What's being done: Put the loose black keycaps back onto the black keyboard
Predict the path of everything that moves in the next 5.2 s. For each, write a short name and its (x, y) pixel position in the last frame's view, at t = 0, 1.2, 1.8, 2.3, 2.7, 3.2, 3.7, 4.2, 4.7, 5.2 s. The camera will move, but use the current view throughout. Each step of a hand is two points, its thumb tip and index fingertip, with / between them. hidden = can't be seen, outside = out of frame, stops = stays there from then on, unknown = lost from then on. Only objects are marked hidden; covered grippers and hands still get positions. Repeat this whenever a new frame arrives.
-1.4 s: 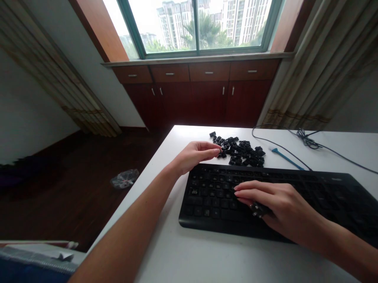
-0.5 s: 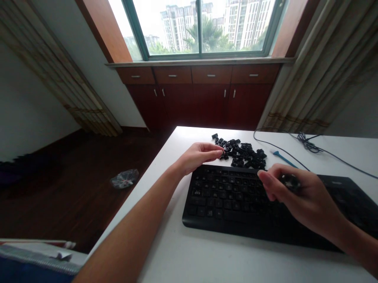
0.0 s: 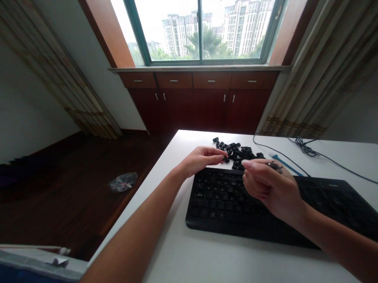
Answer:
black multi-bit screwdriver: (275, 167) (258, 177) (239, 191) (240, 192) (240, 195) (237, 185) (235, 173) (243, 198) stops
black keycap: (226, 156) (236, 165) (221, 187) (220, 187) (220, 190) hidden hidden hidden hidden hidden
left hand: (225, 158)/(228, 155) (233, 167)/(239, 159) (216, 151)/(215, 151) (214, 155)/(214, 156) (215, 155)/(214, 157) (210, 149)/(211, 152) (213, 153)/(213, 155) stops
right hand: (246, 161)/(268, 190) (242, 174)/(237, 167) (227, 190)/(222, 191) (228, 191)/(222, 193) (227, 193)/(225, 196) (225, 131)/(255, 164) (216, 174)/(223, 180) (232, 195)/(223, 195) (238, 194)/(225, 192) (235, 195)/(224, 194)

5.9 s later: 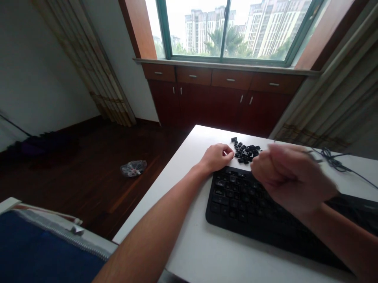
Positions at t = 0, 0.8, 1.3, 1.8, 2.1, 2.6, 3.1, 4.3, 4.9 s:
black multi-bit screwdriver: (315, 157) (266, 152) (251, 161) (257, 157) (289, 148) (287, 151) (295, 147) (375, 198) (361, 195)
black keycap: hidden hidden hidden (248, 158) (270, 132) (269, 134) (271, 134) (334, 184) (323, 180)
black keycap: hidden hidden (238, 157) (238, 157) (239, 148) (247, 141) (249, 145) (272, 169) (230, 136)
left hand: (233, 154)/(232, 156) (244, 160)/(243, 156) (240, 160)/(240, 159) (239, 160)/(240, 159) (243, 149)/(239, 147) (246, 138)/(248, 136) (245, 143)/(250, 140) (267, 163)/(274, 162) (230, 135)/(230, 133)
right hand: (256, 151)/(276, 183) (258, 152)/(255, 153) (247, 161)/(249, 163) (249, 159)/(249, 160) (277, 129)/(261, 137) (274, 131)/(262, 131) (278, 131)/(261, 133) (336, 190)/(337, 180) (333, 189)/(325, 176)

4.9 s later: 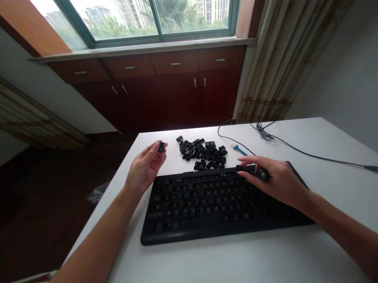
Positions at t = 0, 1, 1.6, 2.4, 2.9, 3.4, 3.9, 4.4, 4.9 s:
black multi-bit screwdriver: (262, 174) (258, 210) (256, 210) (279, 190) (250, 175) (228, 185) (215, 171) (218, 169) (208, 195)
black keycap: (239, 167) (233, 197) (233, 200) hidden hidden hidden hidden hidden hidden
black keycap: (161, 146) (170, 152) (170, 153) (173, 152) (197, 174) (199, 180) (194, 172) (195, 171) (195, 191)
left hand: (159, 147)/(162, 143) (169, 151)/(170, 147) (169, 151)/(171, 148) (170, 152)/(174, 148) (193, 170)/(202, 165) (196, 174)/(204, 168) (196, 180)/(196, 168) (193, 181)/(197, 171) (167, 150)/(172, 151)
right hand: (245, 174)/(240, 164) (245, 204)/(234, 202) (244, 204)/(233, 202) (248, 179)/(278, 211) (221, 170)/(237, 188) (211, 186)/(201, 174) (196, 178)/(194, 172) (199, 174)/(199, 164) (205, 196)/(195, 193)

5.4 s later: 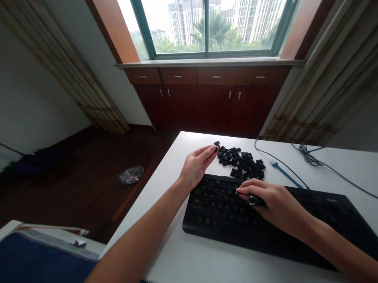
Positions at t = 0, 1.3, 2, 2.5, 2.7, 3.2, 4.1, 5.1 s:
black multi-bit screwdriver: (255, 200) (272, 205) (247, 177) (242, 167) (242, 168) (234, 215) (223, 229) (243, 229)
black keycap: (216, 149) (216, 152) (218, 154) (224, 160) (224, 161) (211, 203) (208, 222) hidden
left hand: (215, 148)/(216, 146) (216, 151)/(217, 149) (216, 151)/(221, 150) (220, 157)/(225, 157) (221, 157)/(224, 158) (211, 150)/(214, 153) (214, 155)/(215, 158) (214, 156)/(215, 158)
right hand: (250, 199)/(237, 195) (237, 198)/(251, 214) (225, 171)/(233, 178) (226, 166)/(226, 158) (227, 166)/(227, 159) (218, 207)/(213, 199) (211, 228)/(207, 221) (197, 210)/(221, 245)

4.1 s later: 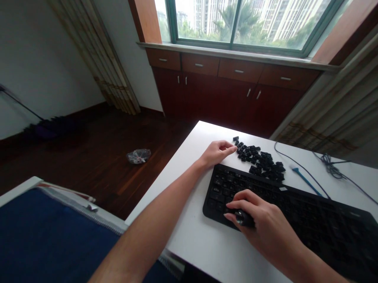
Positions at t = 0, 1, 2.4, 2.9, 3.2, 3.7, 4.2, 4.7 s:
black multi-bit screwdriver: (243, 219) (303, 219) (296, 175) (301, 186) (308, 199) (310, 202) (302, 178) (291, 172)
left hand: (238, 148)/(236, 151) (239, 148)/(235, 151) (244, 159)/(245, 156) (247, 161)/(251, 162) (247, 161)/(250, 164) (248, 161)/(250, 164) (246, 160)/(248, 161) (277, 170)/(281, 169)
right hand: (231, 216)/(226, 209) (244, 193)/(264, 231) (285, 171)/(279, 170) (289, 191)/(282, 187) (299, 194)/(286, 193) (301, 195)/(290, 195) (291, 176)/(285, 175) (284, 174)/(282, 172)

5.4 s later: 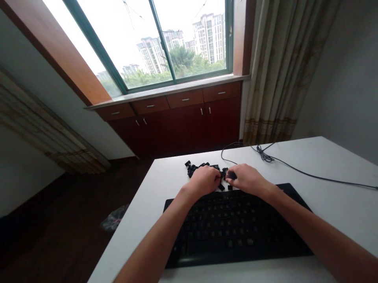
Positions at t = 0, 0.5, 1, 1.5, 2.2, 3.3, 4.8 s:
black multi-bit screwdriver: (232, 175) (254, 164) (258, 164) (308, 189) (324, 220) (324, 219) (321, 210)
black keycap: (226, 175) (237, 156) (240, 152) (284, 184) (295, 204) stops
black keycap: hidden hidden (222, 180) (221, 178) (222, 179) (226, 185) (242, 201)
left hand: (218, 180)/(221, 180) (220, 182)/(225, 180) (221, 183)/(225, 180) (222, 181)/(226, 181) (223, 180)/(226, 179) (224, 185)/(223, 178) (241, 201)/(240, 195)
right hand: (228, 180)/(228, 180) (239, 156)/(232, 155) (242, 150)/(236, 152) (289, 190)/(284, 183) (312, 215)/(295, 205) (310, 213)/(297, 207) (302, 208)/(294, 198)

